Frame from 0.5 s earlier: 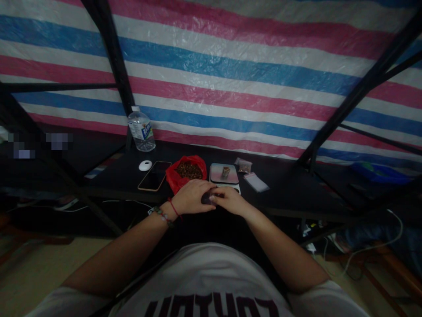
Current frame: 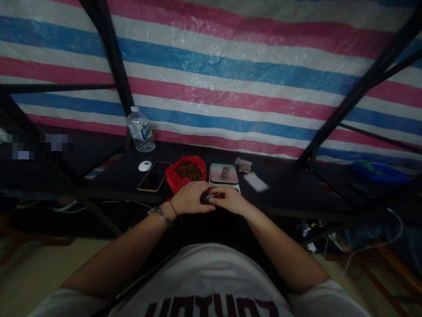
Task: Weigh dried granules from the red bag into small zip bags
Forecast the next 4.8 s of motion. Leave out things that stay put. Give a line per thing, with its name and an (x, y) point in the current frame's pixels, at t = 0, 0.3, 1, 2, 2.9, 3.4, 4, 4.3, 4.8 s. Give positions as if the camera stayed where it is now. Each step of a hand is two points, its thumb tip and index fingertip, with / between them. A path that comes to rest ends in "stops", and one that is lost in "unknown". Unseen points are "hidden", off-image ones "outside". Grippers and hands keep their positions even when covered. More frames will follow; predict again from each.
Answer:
small clear zip bag: (207, 196) (206, 191) (204, 186) (201, 184) (180, 182) (178, 179) (176, 179) (179, 181) (180, 179)
small clear measuring cup: (225, 173) (226, 172) (228, 173) (225, 178) (195, 171) (192, 170) (190, 170) (196, 171) (191, 172)
left hand: (214, 208)/(216, 190) (213, 200)/(212, 185) (212, 193)/(209, 179) (207, 184)/(208, 176) (187, 174)/(184, 174) (186, 168)/(185, 169) (183, 166)/(182, 165) (185, 169)/(184, 172) (185, 167)/(185, 171)
right hand: (210, 201)/(206, 198) (225, 175)/(227, 166) (222, 177)/(223, 167) (220, 185)/(220, 167) (198, 174)/(194, 173) (191, 177)/(188, 171) (193, 175)/(192, 167) (198, 175)/(195, 176) (190, 177)/(188, 175)

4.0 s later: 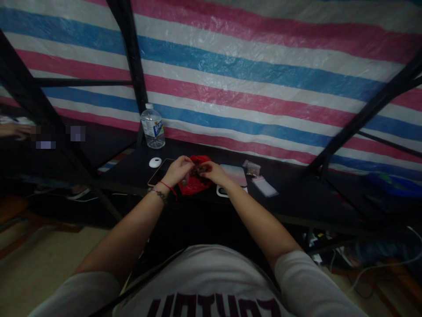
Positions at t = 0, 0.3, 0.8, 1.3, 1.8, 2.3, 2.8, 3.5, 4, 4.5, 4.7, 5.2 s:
left hand: (194, 165)/(193, 164) (194, 168)/(193, 171) (195, 166)/(195, 170) (191, 164)/(192, 165) (190, 166)/(190, 170) (192, 168)/(192, 173) (190, 163)/(192, 165) stops
right hand: (202, 174)/(201, 166) (207, 175)/(204, 176) (198, 177)/(196, 174) (199, 175)/(198, 168) (203, 174)/(202, 168) (197, 175)/(196, 176) (200, 176)/(197, 169) (202, 175)/(198, 167) (202, 174)/(198, 166) (201, 175)/(199, 166) (200, 175)/(199, 166) (202, 172)/(203, 163)

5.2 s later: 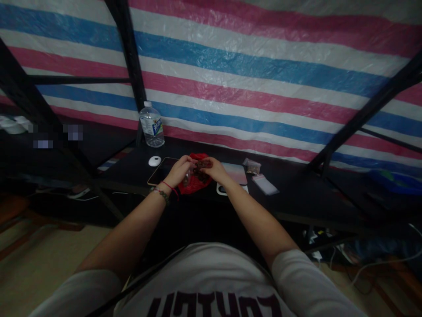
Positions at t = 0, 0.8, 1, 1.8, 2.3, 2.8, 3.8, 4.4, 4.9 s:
small clear zip bag: (188, 174) (193, 168) (197, 170) (224, 190) (230, 180) (229, 182) (195, 167) (190, 164) (187, 164)
small clear measuring cup: (204, 164) (235, 168) (236, 170) (238, 171) (238, 171) (238, 171) (235, 169) (201, 166) (199, 168)
left hand: (193, 165)/(194, 164) (203, 172)/(197, 165) (206, 175)/(201, 165) (222, 200)/(226, 182) (221, 184)/(218, 175) (221, 181)/(220, 178) (203, 169)/(198, 163) (197, 167)/(191, 162) (191, 166)/(188, 162)
right hand: (202, 170)/(202, 162) (233, 171)/(235, 164) (234, 174)/(238, 166) (230, 195)/(220, 194) (239, 182)/(233, 178) (234, 191)/(230, 177) (231, 172)/(233, 164) (200, 173)/(196, 162) (198, 174)/(195, 165)

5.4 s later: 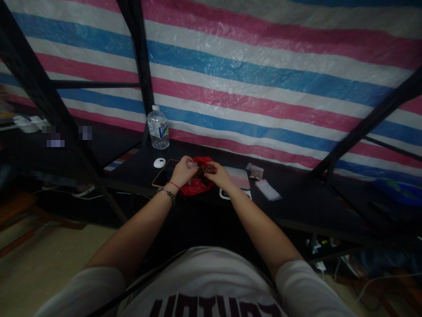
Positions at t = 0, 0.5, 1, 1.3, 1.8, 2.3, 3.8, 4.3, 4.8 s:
small clear zip bag: (191, 166) (201, 169) (222, 195) (227, 204) (229, 192) (233, 183) (223, 192) (223, 190) (214, 202)
small clear measuring cup: (209, 169) (238, 174) (242, 176) (242, 176) (242, 176) (242, 176) (237, 189) (237, 186) (240, 178)
left hand: (198, 168)/(194, 163) (213, 173)/(208, 169) (228, 203)/(225, 195) (227, 210)/(232, 199) (220, 198)/(228, 184) (223, 185)/(221, 177) (230, 202)/(226, 190) (230, 198)/(227, 189) (224, 190)/(225, 188)
right hand: (206, 174)/(206, 163) (235, 176)/(237, 168) (230, 193)/(225, 193) (224, 205)/(220, 205) (234, 198)/(228, 188) (242, 191)/(236, 177) (231, 196)/(230, 185) (233, 196)/(229, 178) (238, 178)/(239, 169)

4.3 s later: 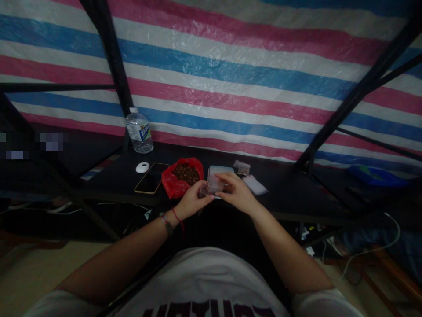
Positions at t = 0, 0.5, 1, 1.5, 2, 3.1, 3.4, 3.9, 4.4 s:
small clear zip bag: (206, 190) (199, 202) (198, 208) (212, 196) (213, 193) (211, 195) (211, 197) (214, 197) (212, 193)
small clear measuring cup: (218, 185) (226, 176) hidden hidden hidden hidden hidden hidden hidden
left hand: (214, 197)/(212, 189) (208, 189)/(210, 188) (202, 187)/(213, 201) (216, 200)/(217, 199) (213, 192)/(213, 190) (209, 187)/(207, 189) (211, 191)/(211, 192) (209, 190)/(209, 192) (206, 185)/(206, 186)
right hand: (216, 195)/(212, 178) (224, 177)/(225, 167) (210, 198)/(207, 197) (219, 186)/(220, 184) (218, 186)/(219, 187) (216, 188)/(217, 187) (212, 193)/(213, 192) (215, 191)/(215, 192) (219, 185)/(224, 188)

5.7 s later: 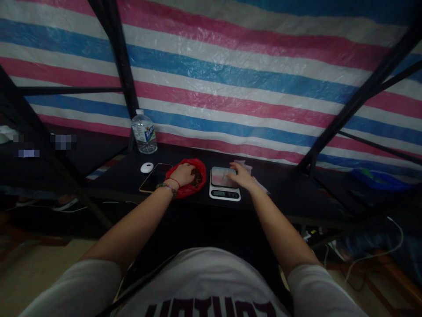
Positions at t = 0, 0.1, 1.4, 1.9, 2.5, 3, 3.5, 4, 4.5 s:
small clear measuring cup: (227, 175) (226, 177) (197, 174) (196, 174) (197, 170) (197, 172) (200, 172) (206, 172) (226, 175)
left hand: (194, 176)/(195, 171) (196, 177)/(196, 170) (192, 185)/(190, 179) (192, 178)/(192, 176) (190, 170)/(195, 168) (194, 172)/(195, 172) (187, 171)/(191, 169) (198, 175)/(206, 170) (187, 179)/(194, 175)
right hand: (227, 174)/(229, 165) (225, 177)/(226, 169) (198, 174)/(196, 173) (195, 181)/(192, 176) (194, 177)/(193, 171) (194, 180)/(193, 174) (196, 179)/(196, 172) (201, 177)/(200, 170) (224, 178)/(229, 171)

